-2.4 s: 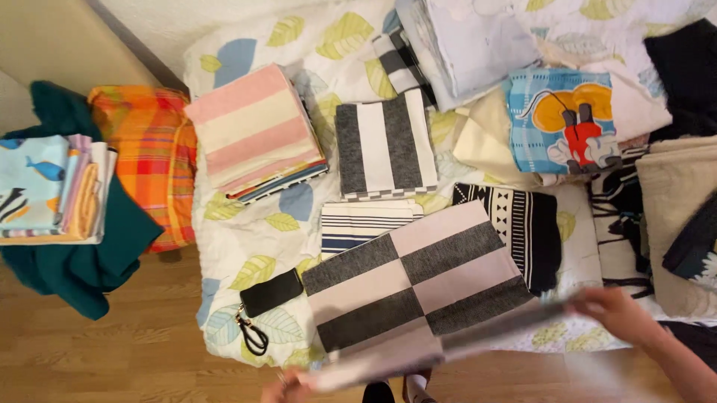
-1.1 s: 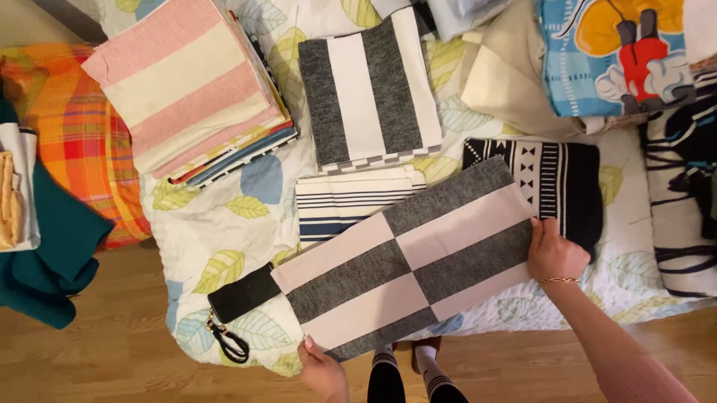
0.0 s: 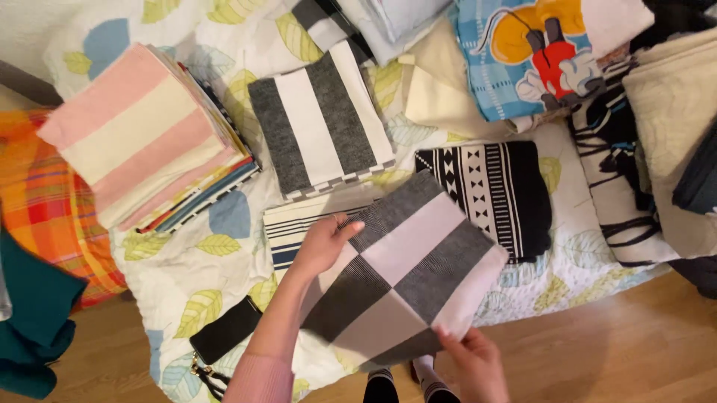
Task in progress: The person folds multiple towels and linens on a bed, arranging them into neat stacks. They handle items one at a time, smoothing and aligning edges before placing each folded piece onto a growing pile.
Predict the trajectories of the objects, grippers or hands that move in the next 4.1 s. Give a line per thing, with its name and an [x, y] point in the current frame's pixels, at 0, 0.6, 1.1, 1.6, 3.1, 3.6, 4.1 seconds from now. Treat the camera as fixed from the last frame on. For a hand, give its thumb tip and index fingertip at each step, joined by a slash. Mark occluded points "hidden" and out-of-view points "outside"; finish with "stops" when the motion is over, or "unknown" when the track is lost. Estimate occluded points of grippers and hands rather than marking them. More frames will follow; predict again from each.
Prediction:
grey and pale pink wide-striped cloth: [398, 274] [340, 236] [344, 256] [344, 257] [353, 259] [350, 259] [346, 265]
left hand: [360, 221]/[342, 238] [294, 298]/[303, 311] [306, 306]/[298, 311] [326, 240]/[319, 247] [277, 389]/[282, 400] [312, 318]/[302, 330] [290, 295]/[291, 284]
right hand: [440, 328]/[437, 321] [412, 265]/[424, 285] [408, 272]/[422, 262] [385, 289]/[391, 279] [411, 285]/[425, 277] [409, 280]/[414, 279] [405, 251]/[407, 265]

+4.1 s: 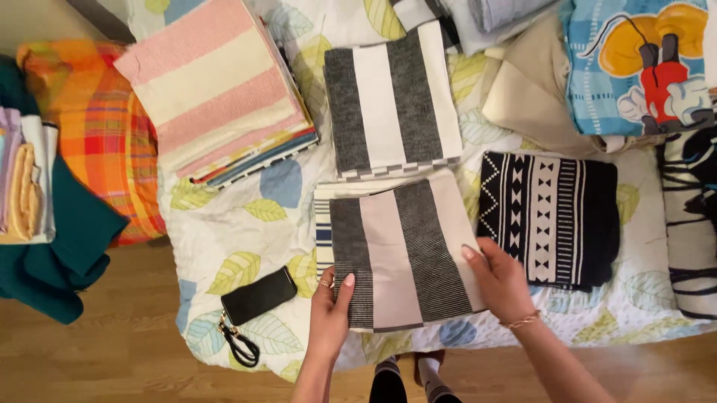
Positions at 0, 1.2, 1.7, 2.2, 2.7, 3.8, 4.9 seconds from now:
grey and pale pink wide-striped cloth: [407, 253] [387, 86] [411, 99] [411, 99] [411, 99] hidden hidden
stack of linens with pink and cream striped top: [216, 92] [216, 92] [216, 92] [214, 82] [219, 79] [397, 59] [397, 75]
left hand: [348, 273]/[344, 262] [331, 130]/[325, 138] [148, 131]/[167, 141] [152, 111]/[199, 129] [148, 109]/[181, 96] [310, 58]/[341, 62] [373, 185]/[342, 161]
right hand: [468, 250]/[467, 264] [453, 101]/[464, 105] [278, 56]/[291, 68] [275, 57]/[279, 77] [279, 53]/[271, 59] [479, 27]/[462, 34] [465, 178]/[469, 175]

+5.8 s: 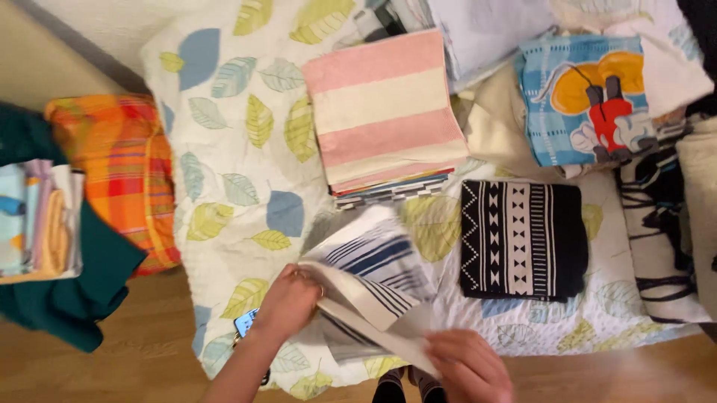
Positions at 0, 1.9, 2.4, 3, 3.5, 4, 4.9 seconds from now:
white cloth with navy stripes: [367, 285] [392, 335] [396, 305] [387, 306] [387, 309] [383, 305] [362, 296]
left hand: [307, 302]/[312, 304] outside [271, 328]/[275, 328] [272, 289]/[270, 292] [371, 274]/[360, 262] [325, 277]/[320, 286] [332, 352]/[328, 366]
right hand: [431, 359]/[429, 353] [542, 361]/[536, 354] [511, 262]/[519, 268] [476, 235]/[489, 241] [410, 383]/[408, 360] unknown

